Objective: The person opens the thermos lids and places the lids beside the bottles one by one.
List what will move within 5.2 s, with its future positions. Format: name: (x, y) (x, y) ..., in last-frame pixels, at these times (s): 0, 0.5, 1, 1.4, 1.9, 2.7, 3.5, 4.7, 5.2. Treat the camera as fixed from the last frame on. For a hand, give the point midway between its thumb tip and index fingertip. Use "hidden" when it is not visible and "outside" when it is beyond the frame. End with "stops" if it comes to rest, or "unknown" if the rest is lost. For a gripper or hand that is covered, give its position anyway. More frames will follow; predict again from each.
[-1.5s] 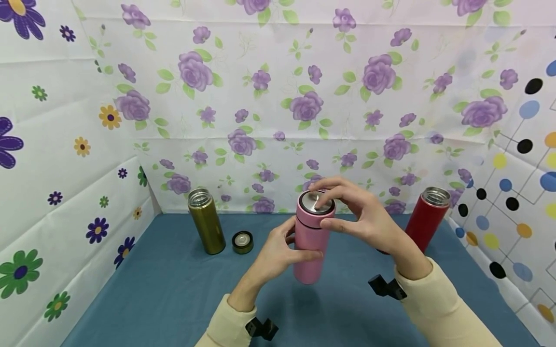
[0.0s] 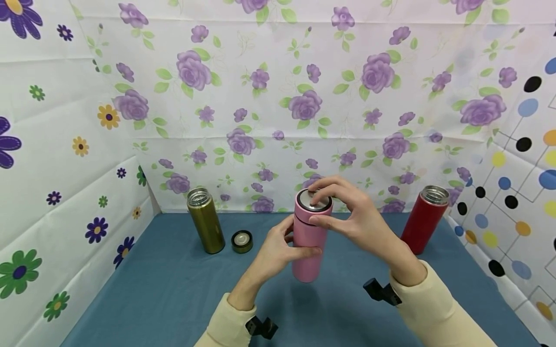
pink thermos bottle: (308, 248) (310, 249) (309, 247) (312, 251) (309, 248) (309, 248) (309, 247) (302, 237) (288, 236)
pink thermos lid: (313, 205) (315, 208) (313, 206) (316, 208) (314, 206) (316, 208) (320, 202) (329, 192) (331, 196)
left hand: (312, 229) (314, 231) (312, 229) (314, 231) (312, 230) (313, 230) (314, 231) (305, 222) (291, 220)
right hand: (309, 215) (316, 215) (309, 214) (316, 214) (311, 216) (311, 215) (315, 209) (318, 196) (319, 195)

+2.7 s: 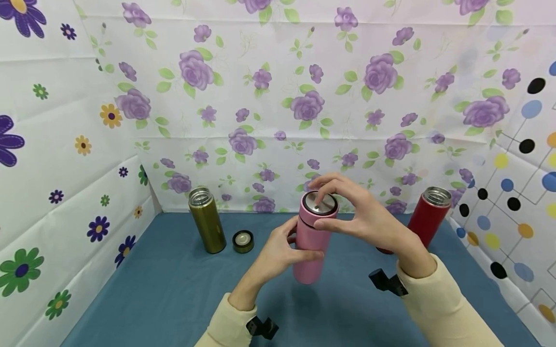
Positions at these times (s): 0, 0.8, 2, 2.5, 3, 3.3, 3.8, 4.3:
pink thermos bottle: (311, 249) (311, 248) (303, 237) (290, 237) (261, 230) (246, 233) (221, 236) (198, 243)
pink thermos lid: (319, 208) (322, 202) (331, 193) (334, 196) (322, 198) (312, 206) (287, 221) (258, 242)
left hand: (315, 231) (315, 232) (307, 223) (292, 220) (262, 216) (247, 217) (222, 219) (199, 226)
right hand: (314, 215) (318, 209) (320, 196) (322, 195) (316, 199) (311, 208) (290, 222) (260, 241)

